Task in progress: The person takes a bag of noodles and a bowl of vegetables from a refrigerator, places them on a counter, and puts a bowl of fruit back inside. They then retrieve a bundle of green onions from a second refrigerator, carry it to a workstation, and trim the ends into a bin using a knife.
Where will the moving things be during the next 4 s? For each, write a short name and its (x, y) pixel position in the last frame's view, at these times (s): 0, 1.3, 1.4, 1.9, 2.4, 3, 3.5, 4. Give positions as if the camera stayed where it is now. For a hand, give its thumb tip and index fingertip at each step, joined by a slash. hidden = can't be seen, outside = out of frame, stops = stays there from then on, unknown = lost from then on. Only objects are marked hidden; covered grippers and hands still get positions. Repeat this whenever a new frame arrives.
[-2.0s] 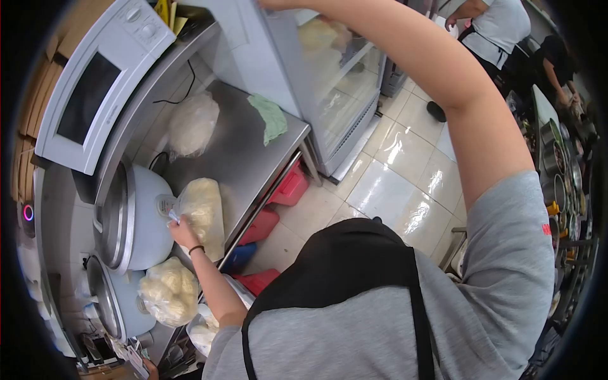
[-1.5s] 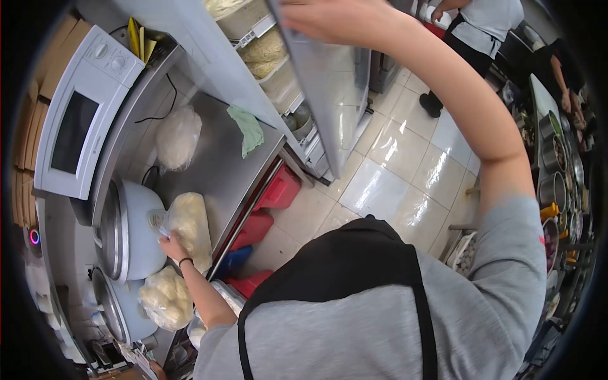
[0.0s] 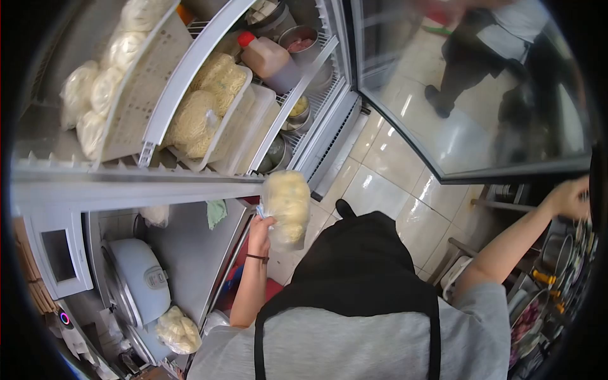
fogged glass refrigerator door: (465, 90) (420, 75) stops
oblong clear bag of peeled potatoes: (287, 207) (339, 147) (340, 144) (336, 152) (330, 161) (335, 162) (348, 141) (334, 94)
steel pot of green vegetable chunks: hidden (321, 79) (321, 79) (325, 80) (343, 79) (294, 35) stops
left hand: (275, 218)/(276, 206) (338, 164)/(337, 160) (337, 161)/(337, 157) (336, 166)/(334, 162) (328, 177)/(327, 171) (333, 176)/(332, 170) (345, 151)/(345, 147) (332, 96)/(330, 91)
right hand: (589, 169)/(593, 181) (343, 113)/(343, 110) (334, 83)/(335, 82) (334, 73)/(331, 70) (362, 65)/(352, 61) (303, 14)/(305, 16) (356, 57)/(357, 57) (355, 105)/(352, 106)

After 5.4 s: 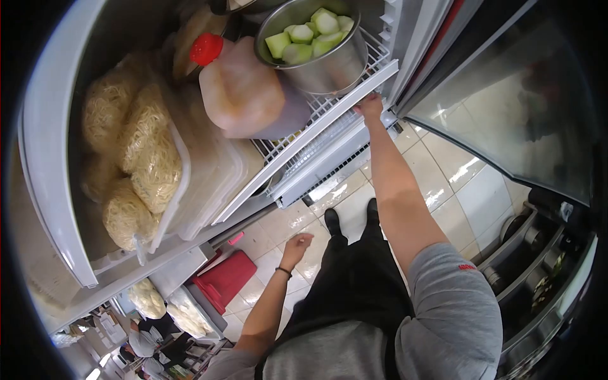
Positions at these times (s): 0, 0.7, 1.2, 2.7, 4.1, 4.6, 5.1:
left hand: (310, 236)/(312, 235) (277, 147)/(281, 145) (265, 141)/(270, 136) (298, 162)/(295, 156) (183, 368)/(188, 358) (178, 337)/(184, 331) (187, 332)/(193, 321)
right hand: (363, 94)/(367, 93) (353, 104)/(357, 102) (306, 124)/(313, 118) (360, 83)/(363, 86) unknown

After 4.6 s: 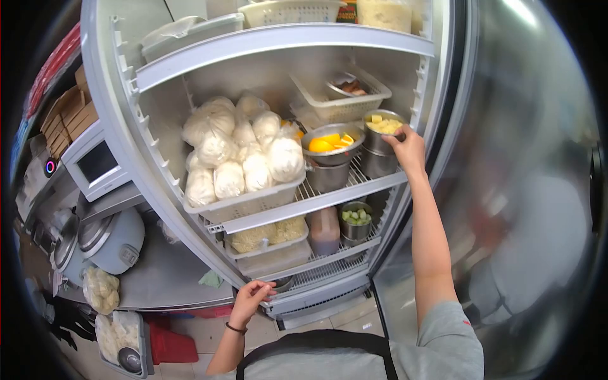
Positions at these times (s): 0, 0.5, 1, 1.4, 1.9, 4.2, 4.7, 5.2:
fogged glass refrigerator door: (513, 190) (513, 190) (513, 190) (513, 190) (513, 190) (353, 293) (455, 288) (455, 288)
round clear bag of peeled potatoes: (101, 290) (101, 290) (101, 290) (101, 290) (101, 290) (125, 309) (196, 329) (319, 337)
steel pot of yellow fruit chunks: (383, 131) (384, 132) (398, 110) outside (332, 7) hidden hidden hidden
left hand: (267, 285)/(270, 286) (269, 288)/(271, 288) (261, 286)/(264, 287) (250, 286)/(253, 286) (242, 294)/(246, 294) (108, 304)/(107, 299) (173, 322)/(172, 317) (310, 331)/(311, 325)
right hand: (386, 136)/(400, 135) (388, 133)/(400, 132) (413, 102)/(425, 103) outside (334, 0)/outside (418, 268)/(427, 260) (351, 306)/(350, 304) (333, 364)/(338, 361)

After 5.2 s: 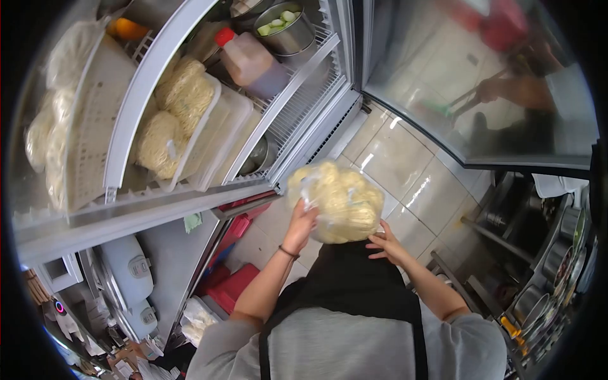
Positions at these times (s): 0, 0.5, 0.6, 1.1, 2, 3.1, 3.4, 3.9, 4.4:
fogged glass refrigerator door: (475, 85) (475, 85) (475, 85) (475, 85) (475, 85) hidden hidden (233, 177) (228, 100)
round clear bag of peeled potatoes: (336, 202) (310, 114) (305, 104) (301, 107) (297, 105) stops
left hand: (317, 207)/(314, 196) (288, 125)/(283, 119) (287, 127)/(282, 121) (301, 130)/(281, 117) (292, 159)/(283, 137) (289, 258)/(285, 248) (303, 282)/(299, 265) (247, 359)/(200, 325) (122, 237)/(104, 248)
right hand: (371, 230)/(375, 220) (325, 127)/(330, 119) (314, 109)/(327, 94) (303, 103)/(312, 88) (473, 155)/(476, 154) unknown

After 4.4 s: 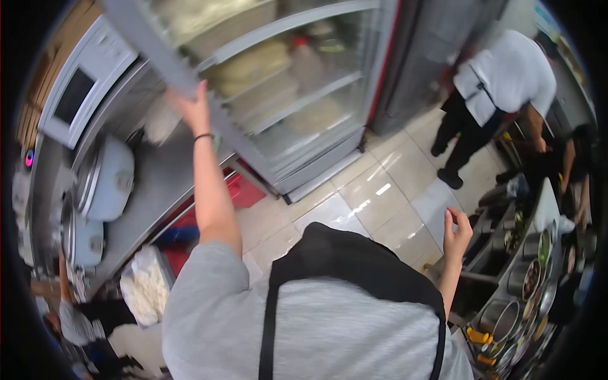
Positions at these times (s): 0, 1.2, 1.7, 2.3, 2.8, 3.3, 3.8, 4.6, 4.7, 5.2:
fogged glass refrigerator door: (280, 81) (308, 9) (308, 9) hidden hidden hidden hidden hidden hidden hidden
left hand: (203, 81)/(168, 87) (457, 63)/(456, 55) (483, 61)/(481, 51) (482, 61)/(484, 55) (490, 66)/(492, 62) (506, 87)/(507, 90) (492, 60)/(489, 61) (498, 36)/(493, 32) stops
right hand: (447, 210)/(450, 208) (516, 147)/(515, 141) (504, 109)/(513, 101) (503, 101)/(505, 89) (512, 101)/(516, 97) (533, 120)/(536, 121) (518, 68)/(519, 66) (509, 63)/(509, 63) stops

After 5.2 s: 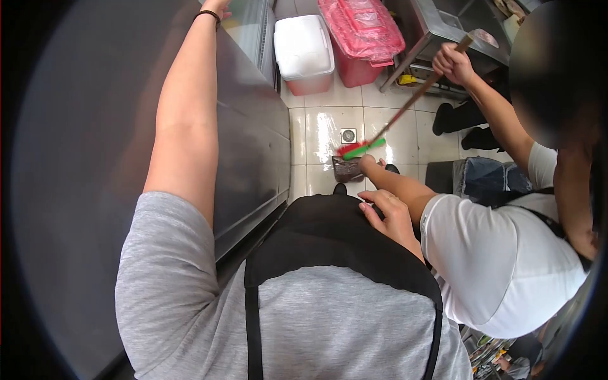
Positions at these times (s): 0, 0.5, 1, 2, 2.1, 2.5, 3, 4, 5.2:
right hand: (364, 205)/(365, 196) (415, 167)/(416, 160) (409, 42)/(409, 40) outside outside outside unknown

